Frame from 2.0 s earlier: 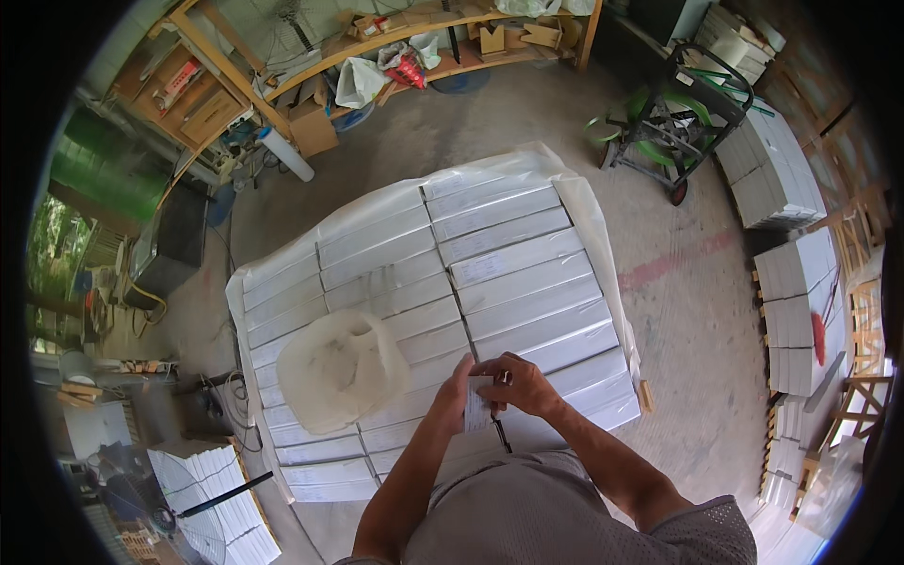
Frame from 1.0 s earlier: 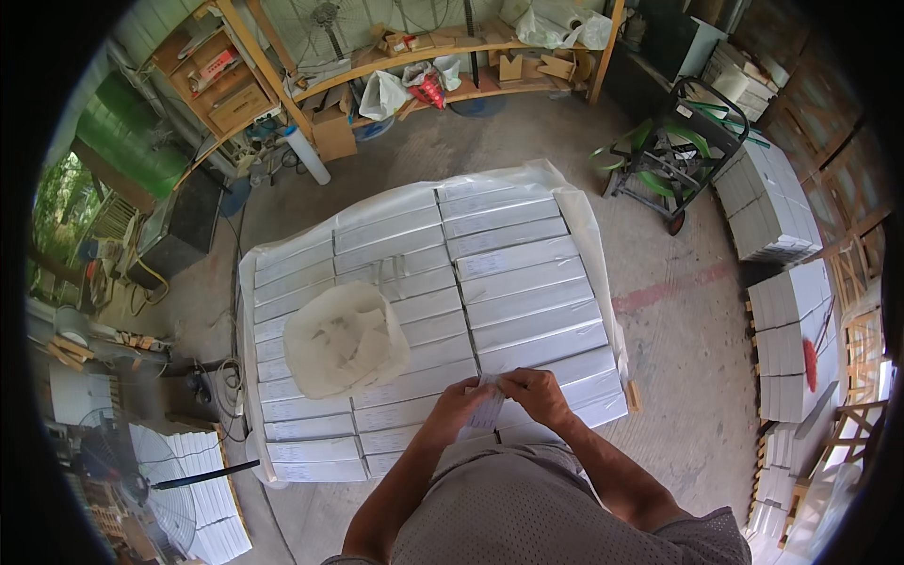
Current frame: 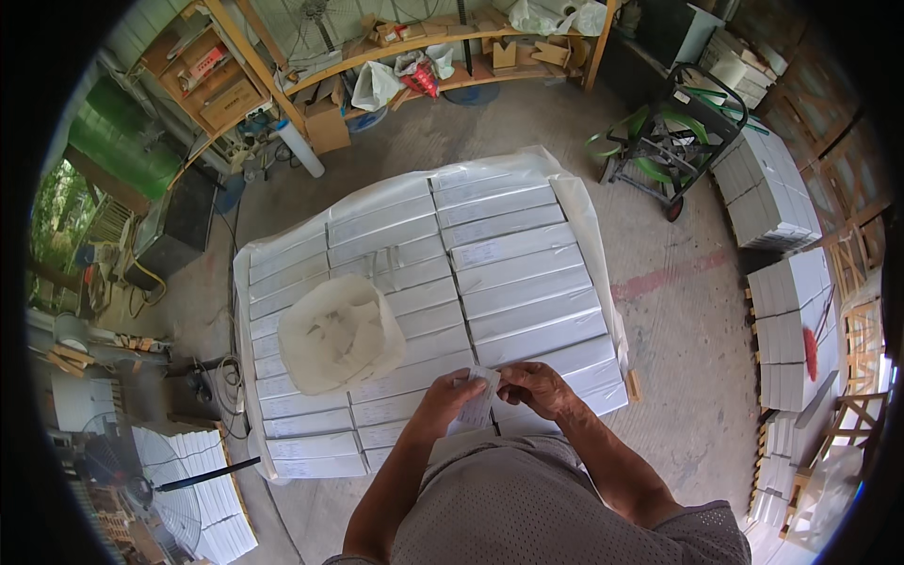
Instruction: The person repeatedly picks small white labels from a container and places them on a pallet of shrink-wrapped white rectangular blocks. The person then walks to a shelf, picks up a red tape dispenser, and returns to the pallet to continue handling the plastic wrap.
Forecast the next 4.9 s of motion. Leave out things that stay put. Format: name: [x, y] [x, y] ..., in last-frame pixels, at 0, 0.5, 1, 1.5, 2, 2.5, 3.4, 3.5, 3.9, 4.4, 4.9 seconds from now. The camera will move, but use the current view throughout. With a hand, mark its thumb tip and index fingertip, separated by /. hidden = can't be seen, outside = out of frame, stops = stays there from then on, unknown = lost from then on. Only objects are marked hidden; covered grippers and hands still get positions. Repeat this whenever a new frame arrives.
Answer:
white printed label: [477, 395] [477, 394] [480, 392] [474, 388] [473, 387] [475, 383] [474, 373] [474, 373] [473, 372] [481, 376] [482, 371]
left hand: [481, 382]/[487, 383] [483, 382]/[488, 384] [486, 381]/[478, 381] [478, 375]/[483, 378] [476, 375]/[476, 381] [480, 374]/[474, 382] [476, 372]/[471, 376] [476, 372]/[471, 377] [478, 372]/[472, 375] [481, 369]/[483, 363] [475, 364]/[473, 363]
right hand: [509, 368]/[497, 380] [500, 375]/[495, 382] [496, 373]/[499, 367] [499, 367]/[491, 376] [496, 369]/[491, 377] [492, 375]/[494, 371] [491, 368]/[496, 365] [492, 366]/[496, 363] [488, 367]/[492, 364] [490, 367]/[489, 360] [494, 360]/[496, 355]

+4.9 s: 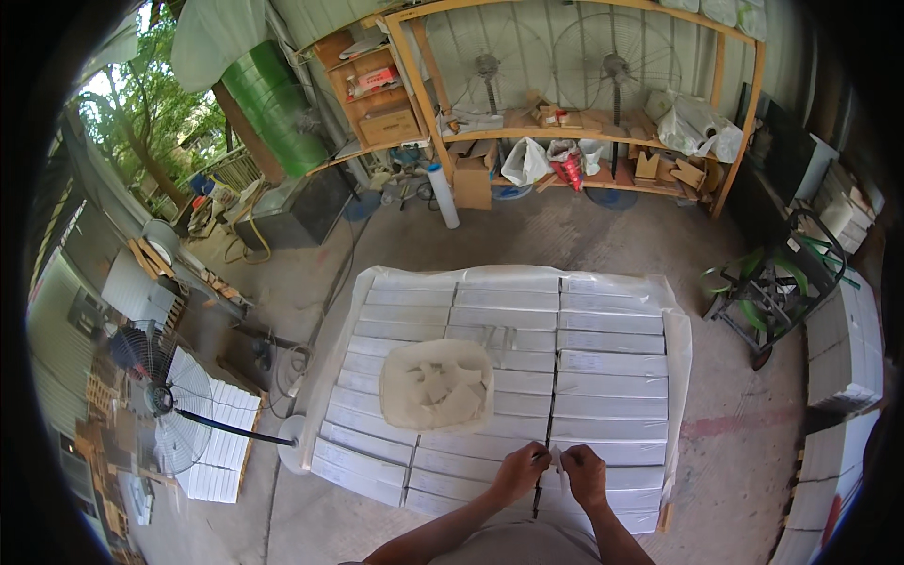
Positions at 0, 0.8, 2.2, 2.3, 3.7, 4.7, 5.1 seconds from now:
stack of white labels: hidden hidden hidden hidden [540, 458] [530, 512] [537, 521]
white printed label: [554, 463] [596, 429] [585, 386] stops
left hand: [547, 455]/[545, 454] [456, 378]/[447, 374] [564, 386]/[558, 388] [564, 387]/[557, 389] [548, 424]/[568, 443] [542, 482]/[562, 485] [549, 495]/[563, 499]
right hand: [564, 457]/[567, 454] [605, 428]/[606, 432] [597, 394]/[600, 399] [597, 393]/[600, 399] [554, 452]/[556, 441] [564, 491]/[565, 484] [570, 496]/[568, 492]

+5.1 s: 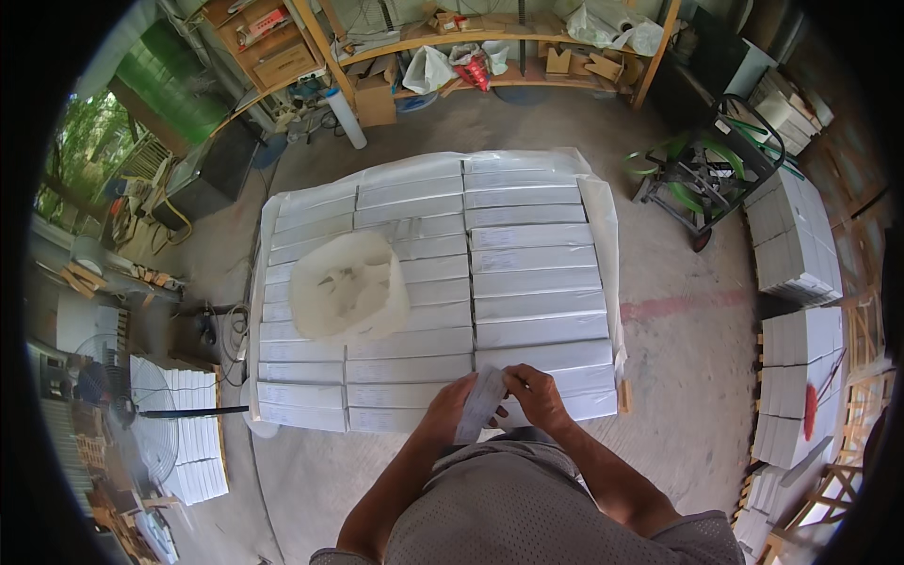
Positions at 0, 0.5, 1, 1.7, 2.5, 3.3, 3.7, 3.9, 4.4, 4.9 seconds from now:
stack of white labels: [476, 411] [458, 402] [461, 410] hidden hidden hidden hidden hidden hidden hidden
white printed label: [482, 403] [462, 396] [468, 401] [460, 392] [460, 392] [463, 380] [473, 375] [465, 381] [486, 371] [535, 318]
left hand: [481, 379]/[500, 383] [454, 369]/[475, 366] [477, 379]/[486, 379] [467, 379]/[470, 383] [468, 377]/[465, 381] [468, 369]/[470, 369] [478, 363]/[478, 362] [468, 358]/[477, 362] [475, 355]/[476, 352] [363, 302]/[363, 304]
right hand: [508, 378]/[505, 375] [492, 375]/[494, 369] [499, 377]/[497, 374] [487, 382]/[483, 384] [482, 384]/[485, 381] [482, 376]/[490, 370] [491, 365]/[496, 365] [496, 360]/[497, 358] [491, 351]/[492, 352] [549, 320]/[542, 324]

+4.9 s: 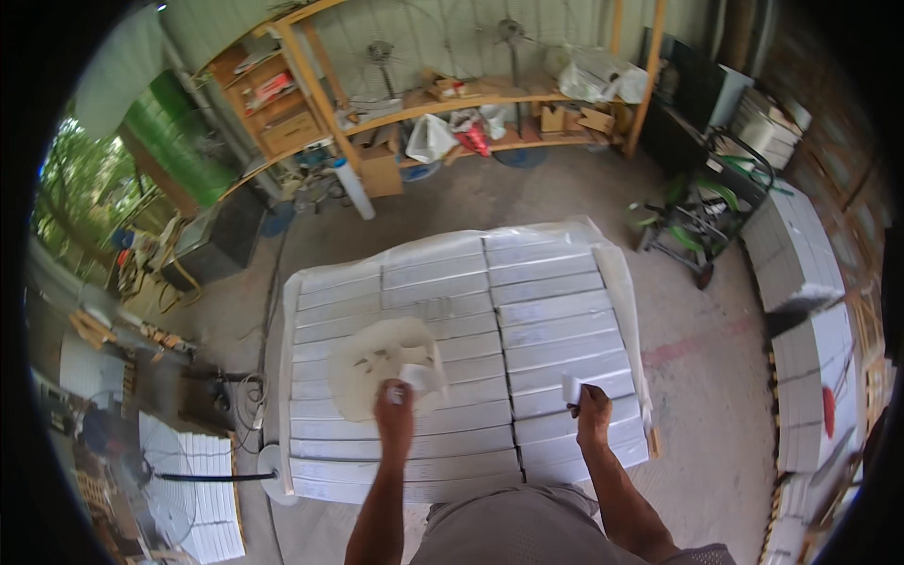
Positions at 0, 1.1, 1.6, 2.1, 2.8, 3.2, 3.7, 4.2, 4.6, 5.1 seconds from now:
stack of white labels: hidden hidden hidden hidden hidden hidden [499, 425] [505, 444] [507, 448] [501, 450]
white printed label: [571, 388] [546, 380] [539, 357] stops
white printed label: hidden hidden hidden hidden hidden hidden hidden [511, 436] [512, 443] [531, 426]
left hand: [408, 386]/[407, 388] [524, 392]/[519, 394] [518, 362]/[512, 365] [518, 359]/[510, 359] [512, 360]/[498, 359] [509, 375]/[510, 360] [499, 387]/[523, 398] [512, 414]/[530, 428] [511, 419]/[529, 430] [504, 417]/[522, 413]
right hand: [582, 388]/[575, 392] [562, 381]/[562, 386] [556, 365]/[557, 371] [553, 363]/[557, 367] [558, 366]/[566, 364] [549, 377]/[548, 365] [521, 418]/[523, 407] [534, 421]/[532, 417] [535, 423]/[533, 419] [556, 412]/[551, 413]

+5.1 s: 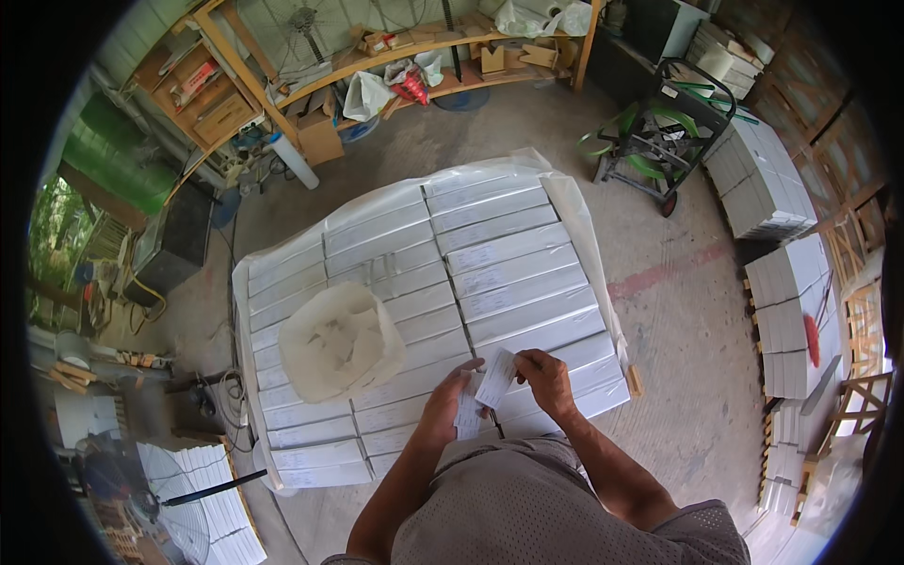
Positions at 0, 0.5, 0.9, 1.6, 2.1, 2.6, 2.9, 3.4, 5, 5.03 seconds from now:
white printed label: [496, 379] [483, 399] [478, 402] [479, 402] [478, 394] [479, 395] [490, 382] [494, 387] [503, 331] [504, 329]
left hand: [464, 373]/[483, 366] [483, 381]/[491, 380] [483, 384]/[488, 383] [484, 389]/[484, 393] [477, 381]/[478, 389] [480, 383]/[474, 385] [473, 374]/[483, 380] [469, 376]/[464, 375] [483, 333]/[478, 337] [482, 330]/[477, 334]
right hand: [520, 361]/[515, 362] [506, 372]/[498, 378] [501, 378]/[494, 382] [492, 390]/[498, 383] [497, 377]/[498, 369] [494, 376]/[498, 369] [498, 372]/[498, 368] [495, 368]/[495, 366] [526, 332]/[528, 339] [526, 330]/[528, 337]

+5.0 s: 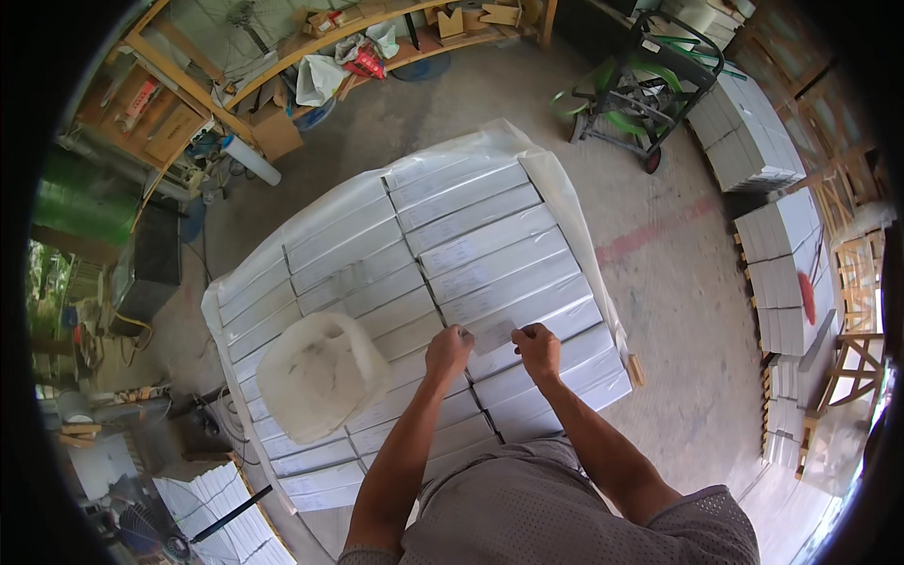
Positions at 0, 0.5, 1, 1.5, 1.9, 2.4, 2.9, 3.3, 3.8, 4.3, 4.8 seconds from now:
stack of white labels: hidden hidden hidden hidden [460, 408] [468, 432] [466, 446] [467, 449] hidden hidden hidden
left hand: [469, 336]/[465, 339] [466, 328]/[460, 328] [461, 332]/[446, 332] [465, 369]/[465, 351] [448, 371]/[472, 368] [470, 405]/[489, 402] [477, 412]/[484, 411] [481, 420]/[486, 422] [482, 420]/[478, 423] [484, 416]/[478, 418] [472, 408]/[474, 418]
right hand: [517, 331]/[519, 336] [509, 329]/[518, 333] [518, 326]/[526, 328] [515, 353]/[510, 337] [483, 398]/[484, 386] [495, 398]/[496, 395] [505, 407]/[493, 418] [493, 415]/[489, 413] [494, 419]/[492, 416] [494, 413]/[494, 407] [491, 413]/[492, 401]

